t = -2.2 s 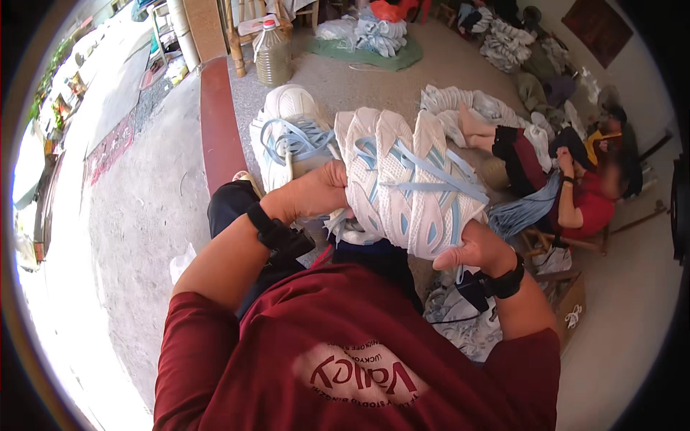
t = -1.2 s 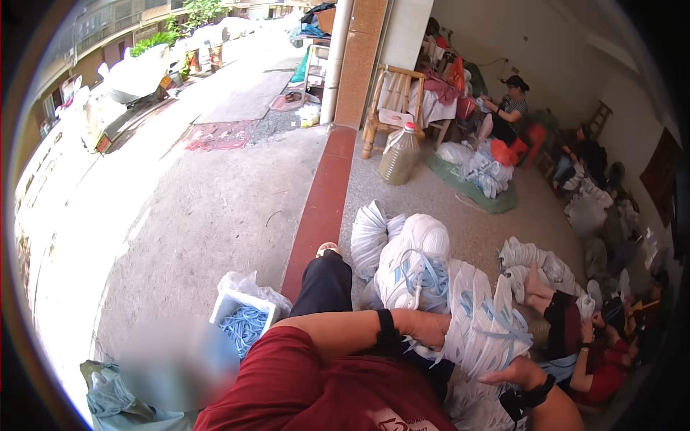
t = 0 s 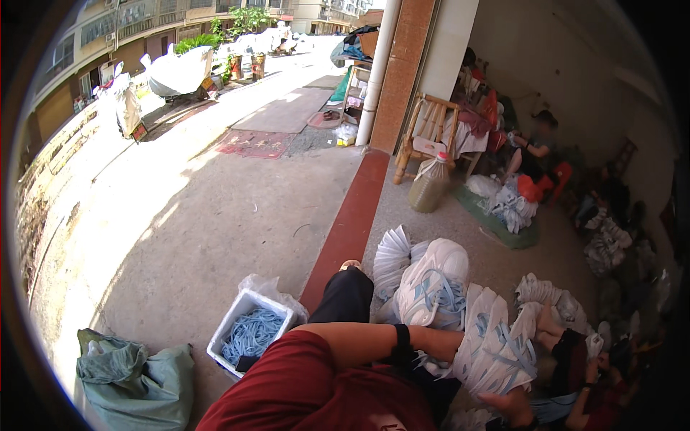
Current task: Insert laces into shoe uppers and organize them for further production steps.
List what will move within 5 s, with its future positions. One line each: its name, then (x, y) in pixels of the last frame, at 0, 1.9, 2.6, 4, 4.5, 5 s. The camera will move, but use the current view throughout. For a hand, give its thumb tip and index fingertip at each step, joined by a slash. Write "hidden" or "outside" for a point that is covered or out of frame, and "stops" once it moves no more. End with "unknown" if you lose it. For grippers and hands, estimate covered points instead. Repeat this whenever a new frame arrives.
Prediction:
bundle of white shoe uppers with blue laces: (431, 291) (428, 297) (473, 325) (479, 347) (481, 331) (449, 310)
small stack of white and blue shoe uppers: (496, 345) (513, 327) (488, 357) (473, 358) (490, 361) hidden
small stack of white and blue shoe uppers: hidden hidden hidden outside (539, 423) (502, 362)
white tying lace: hidden (473, 348) (503, 353) (475, 349) (474, 359) (461, 370)
left hand: (466, 372)/(491, 358) (490, 339)/(481, 351) (489, 354)/(488, 358) (483, 331)/(470, 334) (488, 359)/(486, 360) (474, 374)/(474, 378)
right hand: (483, 400)/(497, 365) (457, 357)/(466, 338) (544, 348)/(527, 362) outside outside (486, 407)/(491, 385)

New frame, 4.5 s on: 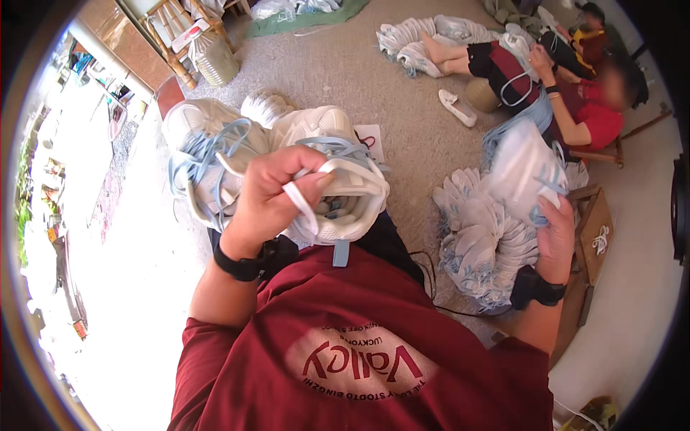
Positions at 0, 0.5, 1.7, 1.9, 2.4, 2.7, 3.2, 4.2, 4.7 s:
bundle of white shoe uppers with blue laces: (270, 162) (228, 175) (200, 197) (214, 193) (229, 206) (168, 244) (189, 270) (218, 237) (216, 247)
small stack of white and blue shoe uppers: (526, 172) (344, 170) (332, 178) (310, 165) (325, 232) (259, 274) hidden hidden hidden
white tying lace: (304, 199) (314, 218) (242, 236) (311, 257) (305, 200) (180, 146) (186, 262) (258, 225) (225, 325)
left hand: (326, 178)/(329, 180) (334, 211)/(344, 212) (243, 204)/(267, 205) (324, 229)/(325, 211) (323, 275)/(357, 258) (168, 186)/(210, 226) (116, 298)/(167, 323) (236, 232)/(226, 219) (212, 420)/(213, 407)
right hand: (543, 199)/(543, 179) (382, 256)/(368, 210) (336, 258)/(326, 233) (318, 249)/(329, 227) (236, 77)/(240, 115) (241, 178)/(282, 59) (295, 285)/(278, 263) (284, 240)/(270, 221) (262, 255)/(259, 262)

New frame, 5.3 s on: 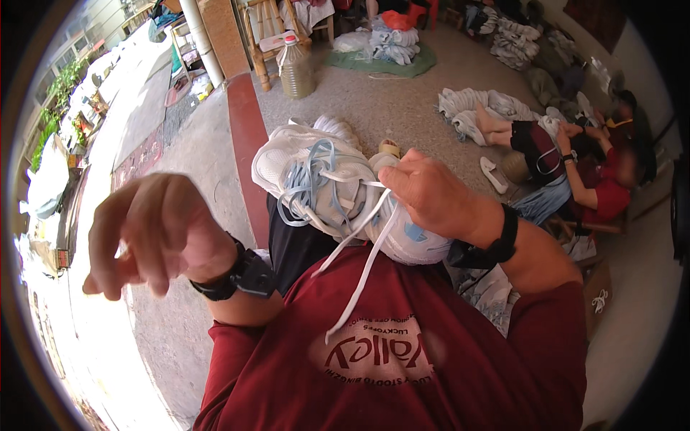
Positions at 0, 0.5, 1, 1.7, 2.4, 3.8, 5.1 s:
bundle of white shoe uppers with blue laces: (345, 194) (360, 194) (358, 203) (357, 202) (359, 201) (367, 188) (333, 191)
white tying lace: (372, 226) (389, 200) (387, 199) (389, 199) (396, 193) (442, 219) (392, 183)
left hand: (89, 297)/(116, 300) (401, 163)/(425, 162) (401, 175)/(430, 169) (404, 181)/(417, 187) (397, 166)/(390, 170) (338, 106)/(337, 116) (383, 204)/(402, 185)
right hand: (397, 189)/(387, 180) (422, 172)/(424, 173) (419, 181)/(425, 184) (423, 184)/(424, 185) (424, 181)/(431, 186) (436, 217)/(450, 236) (357, 174)/(356, 176)

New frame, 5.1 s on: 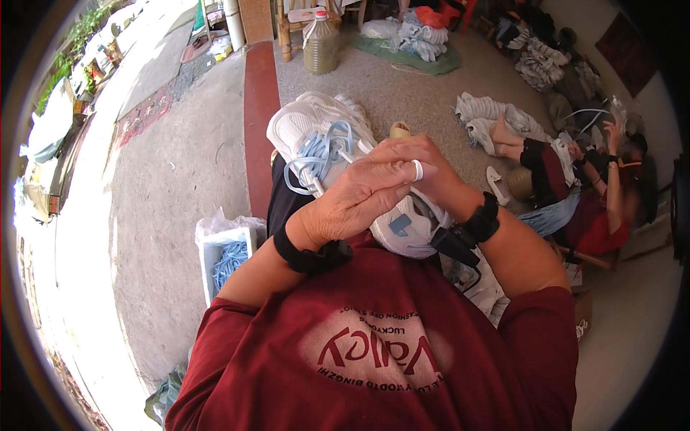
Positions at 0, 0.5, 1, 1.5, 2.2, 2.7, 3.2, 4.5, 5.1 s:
bundle of white shoe uppers with blue laces: (350, 167) (351, 166) (353, 171) (356, 170) (354, 169) (354, 171) (354, 172) (353, 174) (406, 180)
white tying lace: (416, 170) (394, 143) (387, 174) (393, 188) (393, 184) (396, 182) (397, 182) (408, 199) (391, 176)
left hand: (409, 188)/(429, 173) (388, 174)/(409, 120) (272, 313)/(295, 292) (385, 169)/(389, 162) (394, 170)/(397, 166) (392, 171)/(393, 170) (390, 161)/(404, 152) (383, 143)/(386, 145) (361, 169)/(389, 148)
right hand: (378, 155)/(377, 157) (381, 170)/(378, 177) (384, 160)/(381, 167) (398, 182)/(396, 181) (416, 167)/(417, 163) (412, 163)/(412, 157) (414, 168)/(417, 163) (404, 181)/(413, 179) (432, 233)/(436, 230)

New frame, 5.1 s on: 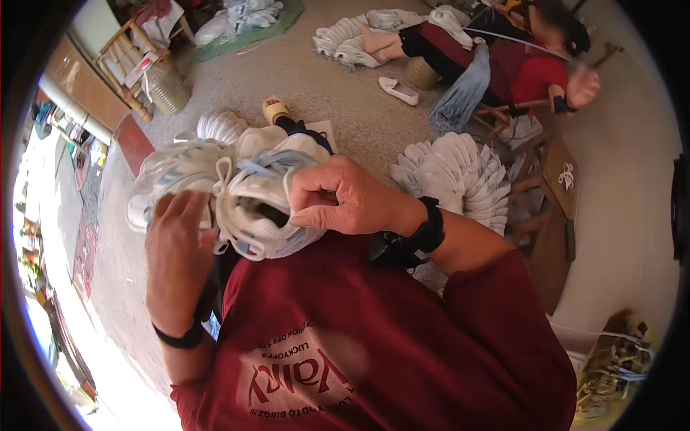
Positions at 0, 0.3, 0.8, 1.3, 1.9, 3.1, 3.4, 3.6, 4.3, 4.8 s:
bundle of white shoe uppers with blue laces: (232, 192) (241, 188) (242, 181) (295, 14) (488, 203) (470, 199) (471, 194) (476, 198) (468, 182) (461, 170)
white tying lace: (224, 194) (219, 246) (203, 238) hidden hidden (437, 219) hidden hidden hidden hidden
left hand: (195, 210)/(200, 174) (222, 206)/(237, 179) (220, 196)/(217, 166) outside (462, 182)/(488, 173) (329, 182)/(333, 182) (321, 180)/(325, 178) (296, 175)/(298, 170) (191, 229)/(175, 220) (182, 206)/(178, 198)
right hand: (291, 225)/(300, 215) (321, 240)/(327, 239) (307, 235)/(290, 226) (316, 137)/(287, 128) (464, 199)/(458, 197) (465, 191)/(462, 195) (472, 192)/(464, 197) (483, 200)/(478, 208) (309, 141)/(311, 116) (276, 134)/(272, 119)

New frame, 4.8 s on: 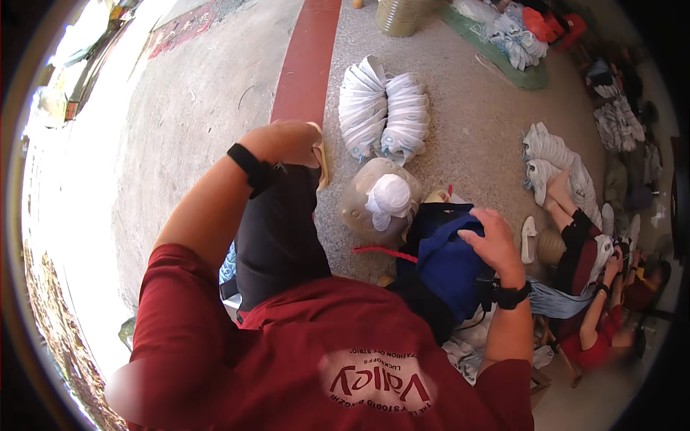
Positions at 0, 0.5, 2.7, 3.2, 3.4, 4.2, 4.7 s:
bundle of nested white shoe uppers: (384, 111) (384, 111) (413, 165) (416, 162) stops
white tying lace: hidden hidden (427, 176) (442, 170) (459, 176) (468, 168) (479, 188)
left hand: (314, 163)/(317, 143) (370, 112)/(364, 103) (419, 183)/(433, 186) (418, 186)/(429, 188) stops
right hand: (462, 233)/(472, 211) (421, 211)/(424, 192) (440, 168)/(439, 169) (465, 157)/(467, 164) (491, 168)/(491, 173) (497, 157)/(491, 161) (528, 210)/(529, 214)

